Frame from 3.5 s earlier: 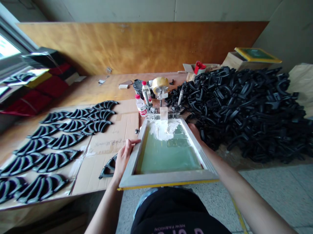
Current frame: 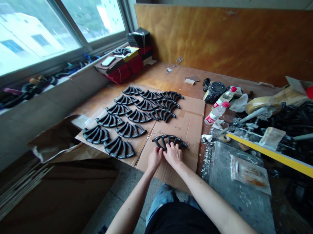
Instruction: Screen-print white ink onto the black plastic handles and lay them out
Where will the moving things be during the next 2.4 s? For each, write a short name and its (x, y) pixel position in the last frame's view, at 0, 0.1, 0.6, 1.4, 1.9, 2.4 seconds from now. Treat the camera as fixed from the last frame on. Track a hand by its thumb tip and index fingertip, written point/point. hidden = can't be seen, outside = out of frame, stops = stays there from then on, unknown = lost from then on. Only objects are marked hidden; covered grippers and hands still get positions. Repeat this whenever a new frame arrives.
aluminium screen-printing frame with green mesh: (276, 148) (276, 148) (276, 148) (276, 148) (276, 148) (268, 193)
nested bunch of black plastic handles: (171, 140) (170, 133) (161, 124) (195, 146) stops
curved black plastic handle: (157, 142) (157, 135) (148, 126) (184, 146) stops
curved black plastic handle: hidden hidden hidden (304, 198) (255, 174) hidden
right hand: (165, 151)/(167, 147) (163, 142)/(166, 140) (153, 138)/(153, 132) (305, 198)/(300, 191) (259, 182)/(249, 173) (309, 175)/(296, 167)

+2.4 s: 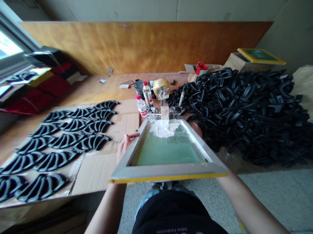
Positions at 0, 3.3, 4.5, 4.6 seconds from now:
aluminium screen-printing frame with green mesh: (166, 148) (166, 153) (166, 155) (166, 157)
small wooden squeegee: (165, 114) (165, 114) (161, 121) (164, 115)
left hand: (131, 139)/(139, 140) (134, 141)/(141, 140) (142, 149)/(142, 144) (139, 146)/(141, 143)

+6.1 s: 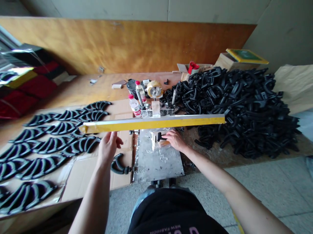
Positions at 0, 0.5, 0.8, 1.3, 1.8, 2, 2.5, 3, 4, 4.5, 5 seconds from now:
aluminium screen-printing frame with green mesh: (156, 122) (158, 150) (161, 152) (160, 151) (159, 141) (158, 133) (152, 123) (152, 123) (161, 153) stops
small wooden squeegee: (156, 109) (156, 109) (156, 117) (155, 134) (154, 117) (156, 111) (156, 111) (156, 111) (156, 111) (154, 139) (153, 128)
curved black plastic handle: (162, 137) hidden hidden hidden hidden hidden (144, 155) (108, 170) (103, 170) stops
left hand: (117, 132)/(122, 136) (126, 141)/(133, 140) (140, 153)/(136, 146) (139, 152)/(137, 148) unknown
right hand: (166, 140)/(162, 138) (181, 126)/(177, 120) (161, 122)/(157, 114) (164, 138)/(163, 141) (160, 120)/(156, 111) (178, 119)/(177, 118) (159, 157)/(158, 157) (193, 140)/(191, 133) (173, 122)/(171, 115) (163, 140)/(162, 142) (158, 133)/(155, 129)

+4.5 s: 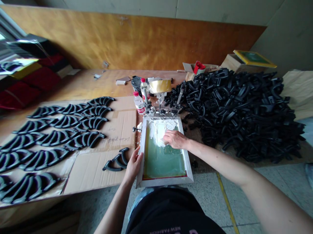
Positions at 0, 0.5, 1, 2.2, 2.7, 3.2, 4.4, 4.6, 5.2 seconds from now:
aluminium screen-printing frame with green mesh: (164, 150) (164, 150) (165, 120) (160, 123) (164, 148) (163, 148) (169, 120) (170, 118) (170, 118)
small wooden squeegee: (161, 138) (161, 127) (164, 108) (164, 108) (164, 108) (160, 131) (163, 107) stops
curved black plastic handle: hidden hidden hidden (167, 138) hidden hidden (167, 137) (165, 137) (93, 189)
left hand: (144, 153)/(141, 148) (143, 151)/(139, 146) (127, 118)/(136, 116) (126, 138)/(129, 141) (131, 137)/(138, 136) (143, 150)/(140, 144) (129, 119)/(133, 116) (138, 133)/(142, 131) (101, 183)/(109, 187)
right hand: (167, 139)/(166, 141) (163, 132)/(160, 127) (178, 128)/(177, 124) (167, 140)/(166, 140) (185, 123)/(181, 123) (165, 134)/(164, 135) unknown

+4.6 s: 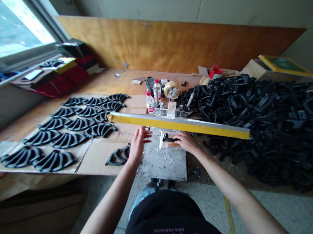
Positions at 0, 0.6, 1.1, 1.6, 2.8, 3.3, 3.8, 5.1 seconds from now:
curved black plastic handle: (127, 151) (124, 149) (122, 143) (125, 142) (103, 147) stops
curved black plastic handle: (122, 154) (122, 154) (120, 147) (119, 147) (97, 146) stops
curved black plastic handle: (118, 157) (118, 157) (118, 157) (114, 150) (90, 146) stops
curved black plastic handle: (112, 162) (112, 162) (112, 162) (108, 154) (84, 148) stops
curved black plastic handle: (170, 138) (102, 174) (98, 159) (97, 159) (78, 152) stops
left hand: (144, 130)/(149, 129) (107, 170)/(113, 175) (104, 160)/(106, 164) (108, 161)/(107, 160) (97, 153)/(89, 147) (126, 150)/(123, 144) unknown
right hand: (174, 143)/(172, 139) (128, 159)/(128, 154) (122, 154)/(124, 149) (124, 150)/(124, 149) (105, 157)/(104, 154) unknown

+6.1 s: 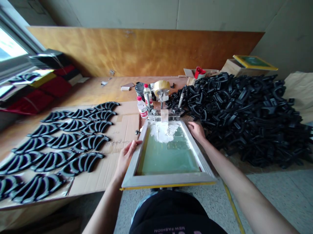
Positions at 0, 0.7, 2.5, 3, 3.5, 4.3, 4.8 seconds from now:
aluminium screen-printing frame with green mesh: (166, 152) (166, 124) (166, 124) (166, 124) (166, 153) (166, 153) (168, 146)
small wooden squeegee: (164, 116) (163, 132) (167, 113) (167, 113) (167, 113) (163, 140) (166, 114)
curved black plastic handle: hidden hidden (204, 136) (167, 140) hidden hidden hidden
left hand: (138, 142)/(142, 142) (145, 152)/(144, 148) (131, 154)/(127, 162) (128, 132)/(132, 134) (137, 145)/(142, 144) (145, 154)/(143, 149) (133, 137)/(139, 137)

